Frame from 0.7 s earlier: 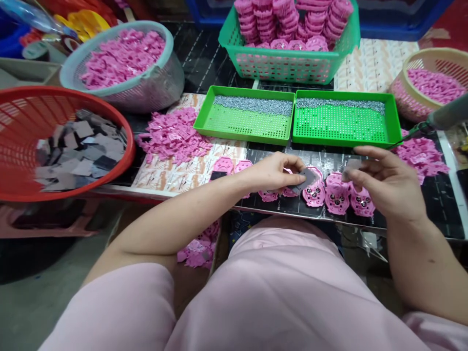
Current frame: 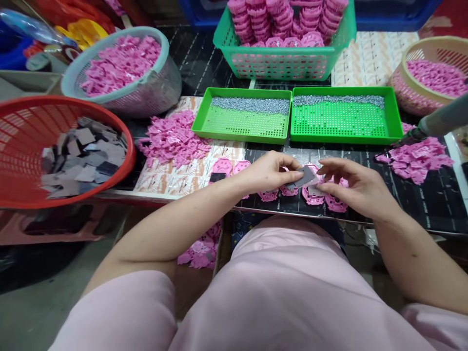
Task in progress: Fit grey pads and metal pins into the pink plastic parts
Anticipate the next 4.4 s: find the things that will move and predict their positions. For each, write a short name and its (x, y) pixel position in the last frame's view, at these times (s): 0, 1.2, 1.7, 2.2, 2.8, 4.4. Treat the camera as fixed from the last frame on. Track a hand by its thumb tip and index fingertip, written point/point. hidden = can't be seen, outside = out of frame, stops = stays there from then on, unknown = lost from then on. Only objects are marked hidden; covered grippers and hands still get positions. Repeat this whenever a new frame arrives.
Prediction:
pink plastic shell: (364, 192) (364, 192) (364, 192) (364, 192) (364, 192) (351, 158)
grey rectangular pad: (305, 176) (339, 190) (339, 190) (339, 190) hidden hidden
grey rectangular pad: hidden (393, 183) (393, 189) (370, 195) (366, 197) (352, 171)
left hand: (304, 178)/(305, 180) (299, 165)/(298, 157) unknown
right hand: (315, 187)/(313, 166) (399, 187)/(384, 170) (397, 198)/(389, 191) (376, 193)/(372, 191) (370, 210)/(366, 194) outside

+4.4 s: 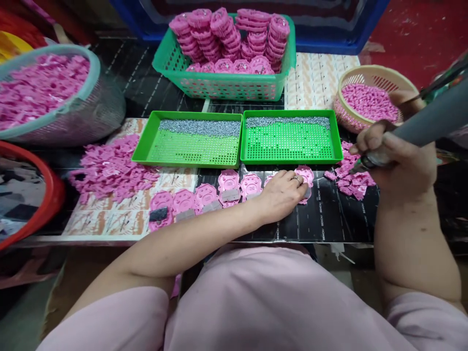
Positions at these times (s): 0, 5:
grey electric screwdriver: (424, 127) (351, 168)
right hand: (379, 145)/(397, 104) (348, 171)/(361, 142)

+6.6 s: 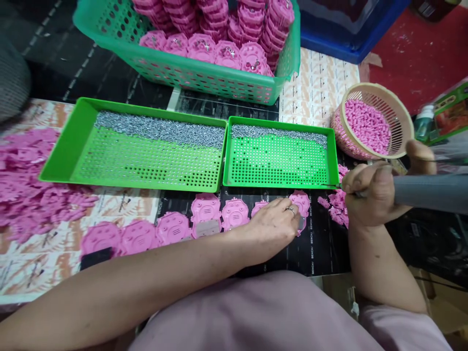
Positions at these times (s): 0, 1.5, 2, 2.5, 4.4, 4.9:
grey electric screwdriver: hidden (405, 280) (395, 279) (387, 279) hidden (399, 254)
pink plastic shell: (299, 210) (305, 210) (305, 209) (306, 209) (308, 210) (309, 211)
left hand: (292, 227)/(293, 223) (297, 231)/(298, 208) (299, 231)/(298, 208) (299, 230)/(298, 207) (299, 239)/(308, 219) (301, 238)/(312, 219)

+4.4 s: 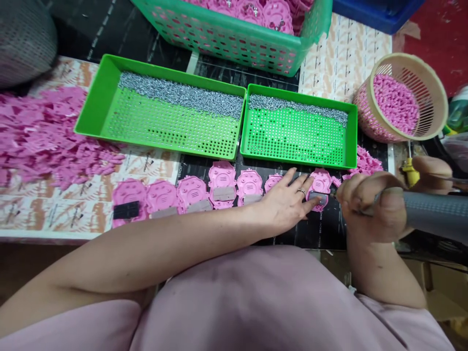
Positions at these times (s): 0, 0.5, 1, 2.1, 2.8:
grey electric screwdriver: hidden (423, 211) hidden (411, 204) hidden
pink plastic shell: (273, 184) (273, 184) (279, 196) (289, 187) (286, 190)
left hand: (307, 214)/(318, 197) (309, 214)/(322, 197) (282, 207)/(278, 193) (281, 197)/(286, 193) (276, 202)/(286, 194)

